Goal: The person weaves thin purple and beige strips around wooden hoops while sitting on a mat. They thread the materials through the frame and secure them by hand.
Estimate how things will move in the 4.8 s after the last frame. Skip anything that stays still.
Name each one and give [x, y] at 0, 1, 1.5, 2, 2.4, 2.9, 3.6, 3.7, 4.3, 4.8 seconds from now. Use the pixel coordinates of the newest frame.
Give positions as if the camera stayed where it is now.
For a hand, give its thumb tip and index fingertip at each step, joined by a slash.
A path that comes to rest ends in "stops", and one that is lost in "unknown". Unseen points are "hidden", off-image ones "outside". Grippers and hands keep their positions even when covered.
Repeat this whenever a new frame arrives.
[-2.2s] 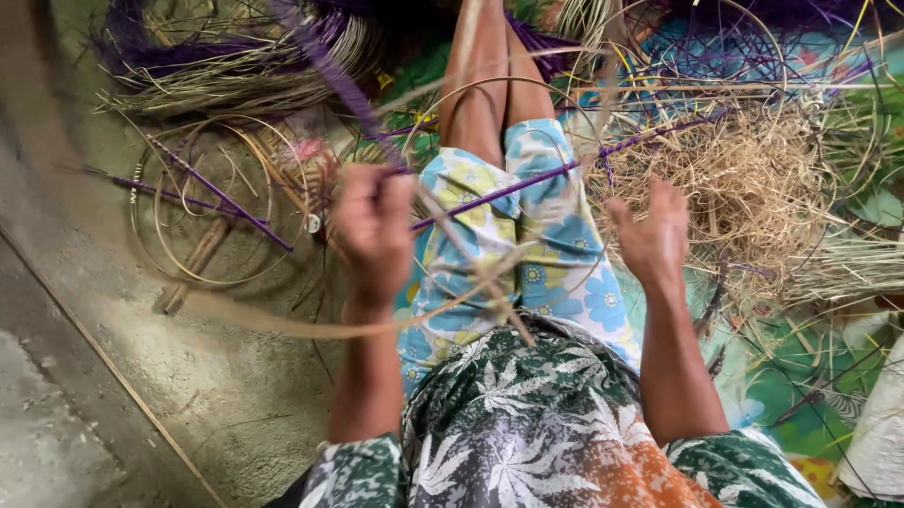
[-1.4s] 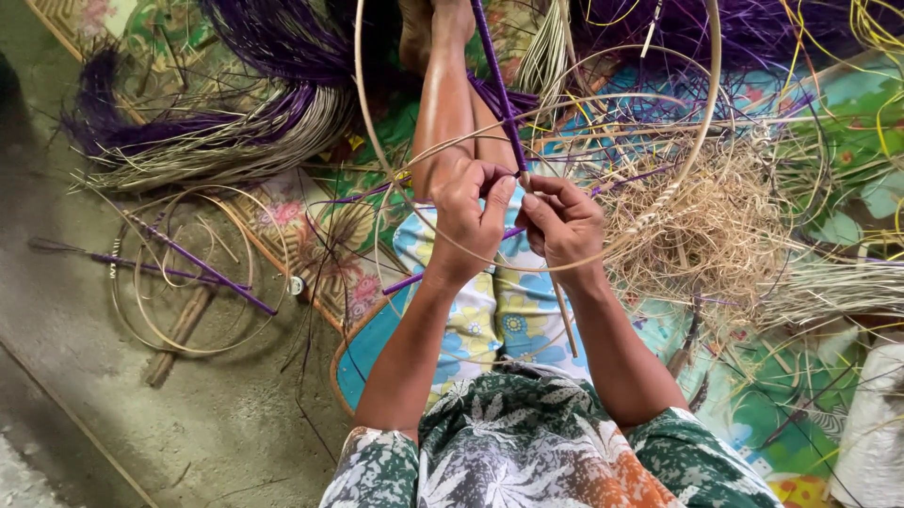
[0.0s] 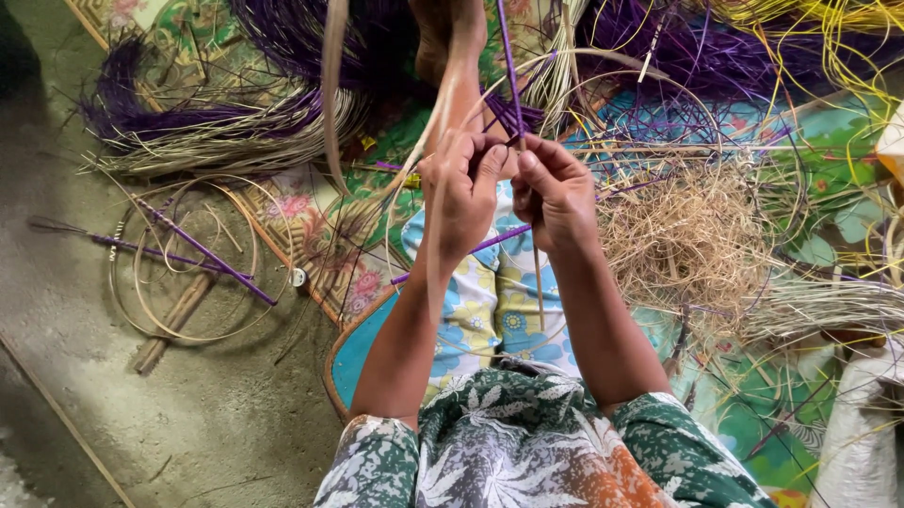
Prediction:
wooden hoop with partly purple-wrapped stick: [517, 110] [767, 62] [631, 111] [581, 126] [571, 126] [569, 120] [555, 110] stops
thin purple weaving strip: [487, 127] [454, 126] [585, 161] [498, 145] [497, 143] [495, 140] [483, 134] [484, 134] [486, 90] [481, 86]
left hand: [499, 143]/[503, 151] [300, 179]/[257, 184] [553, 190]/[554, 152] [572, 164]/[581, 161] [563, 159]/[571, 156] [558, 151]/[567, 149] [561, 147]/[562, 153] [554, 145]/[556, 148] [546, 144]/[543, 148] [554, 151]/[547, 153]
right hand: [526, 155]/[522, 137] [778, 31]/[784, 37] [628, 155]/[626, 136] [579, 176]/[589, 167] [571, 171]/[579, 160] [568, 162]/[574, 152] [553, 162]/[564, 153] [553, 165]/[553, 163] [560, 162]/[552, 161] [556, 163]/[560, 145]

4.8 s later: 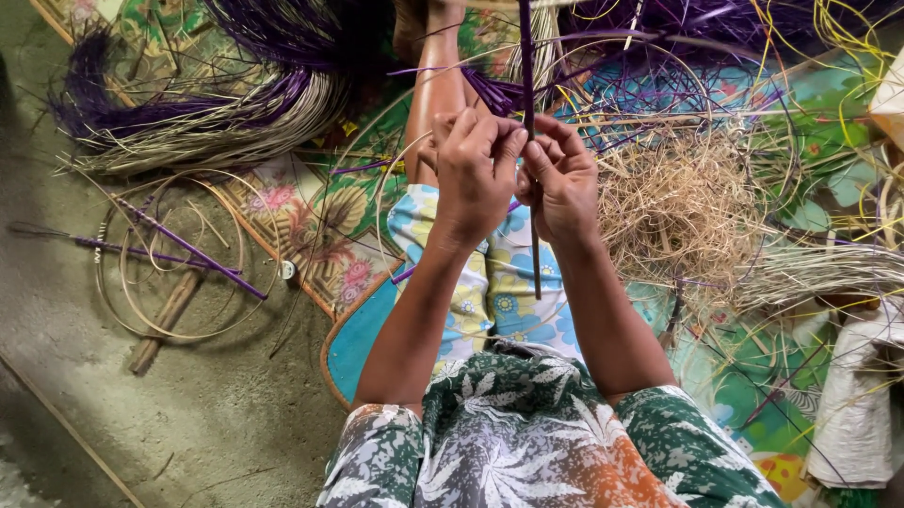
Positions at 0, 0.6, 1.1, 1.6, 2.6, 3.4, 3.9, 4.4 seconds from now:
wooden hoop with partly purple-wrapped stick: [528, 90] [645, 41] [620, 60] [531, 100] [502, 95] [524, 91] stops
thin purple weaving strip: [445, 68] [473, 127] [469, 127] [452, 105] [470, 61] [394, 160] [381, 161] [388, 160]
left hand: [525, 132]/[518, 135] [345, 184]/[339, 189] [336, 198]/[335, 174] [529, 134]/[530, 131] [501, 128]/[498, 134] [519, 126]/[514, 131] stops
right hand: [530, 144]/[534, 125] [631, 90]/[636, 74] [603, 112]/[608, 92] [535, 152]/[538, 133] [521, 149]/[504, 158] [519, 148]/[526, 144] [533, 147]/[522, 157] [527, 143]/[528, 144]

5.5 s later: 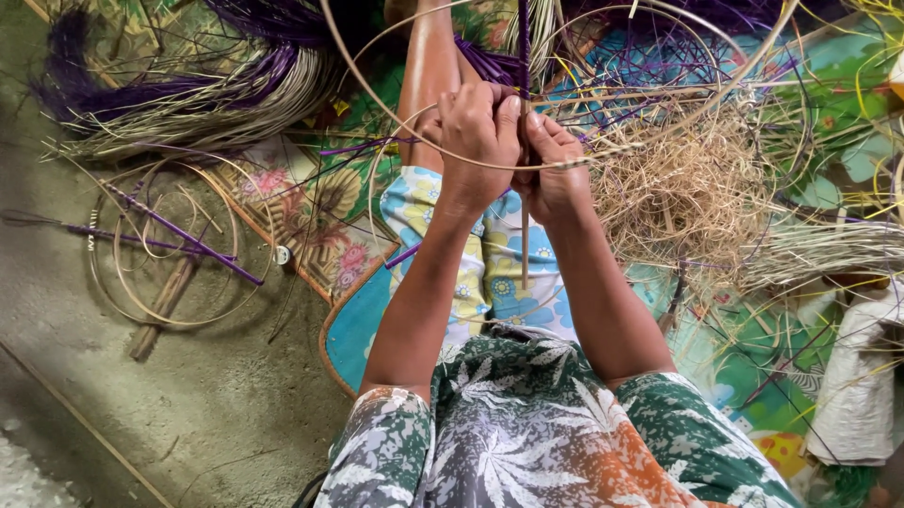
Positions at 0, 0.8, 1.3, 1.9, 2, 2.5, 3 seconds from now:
wooden hoop with partly purple-wrapped stick: [524, 68] [695, 37] outside outside outside outside outside
thin purple weaving strip: [388, 140] [549, 89] [710, 74] [721, 98] [724, 101] [732, 102] [738, 86]
left hand: [511, 100]/[509, 107] [461, 119]/[461, 125] [429, 170]/[415, 151] [602, 237]/[605, 241] [596, 218]/[581, 202] [590, 221]/[589, 224] [650, 194]/[644, 195]
right hand: [529, 117]/[521, 132] [656, 58]/[666, 50] outside outside outside outside outside

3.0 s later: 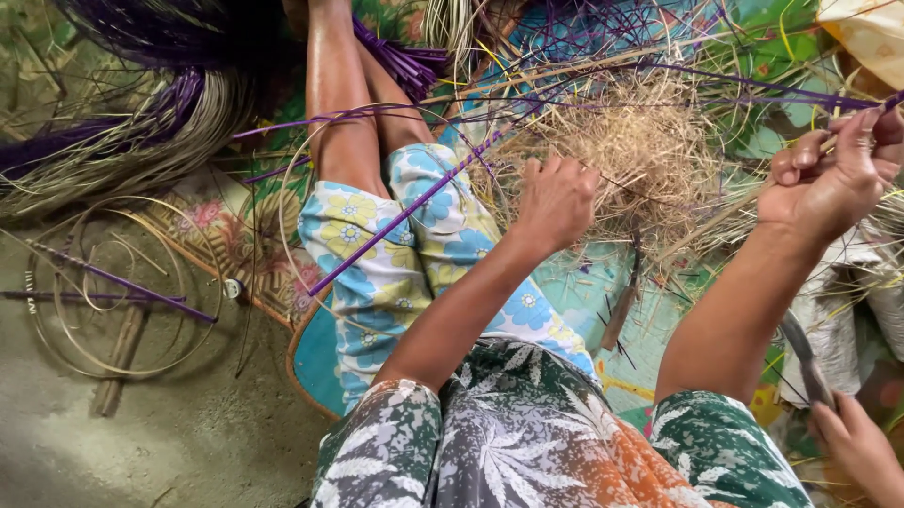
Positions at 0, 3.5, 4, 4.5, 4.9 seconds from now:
wooden hoop with partly purple-wrapped stick: [883, 107] [762, 95] [757, 103] [764, 106] [785, 112]
thin purple weaving strip: [657, 68] [579, 67] [578, 70] [581, 69] [595, 67]
right hand: [860, 112]/[859, 125] [786, 63]/[775, 85] [783, 67]/[772, 91] [786, 74]/[775, 93] [800, 84]/[797, 99]

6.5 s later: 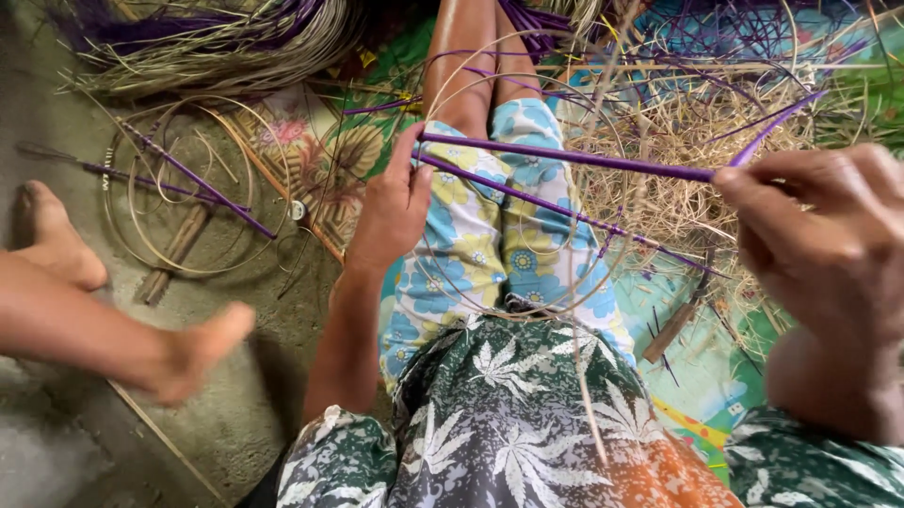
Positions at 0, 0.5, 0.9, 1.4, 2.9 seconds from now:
wooden hoop with partly purple-wrapped stick: [593, 161] [522, 177] [497, 184] [493, 183] [484, 185]
wooden hoop with purple crossbar: [511, 192] [500, 190] [486, 184] [491, 185] [480, 188]
thin purple weaving strip: [777, 119] [684, 129] [665, 136] [670, 138] [605, 150]
left hand: [425, 169]/[425, 126] [400, 170]/[391, 145] [389, 171]/[385, 153] [389, 170]/[387, 147] [378, 191]/[377, 171]
right hand: [734, 180]/[719, 178] [617, 201]/[609, 200] [588, 213]/[586, 222] [586, 221]/[585, 224] [582, 206]/[575, 210]

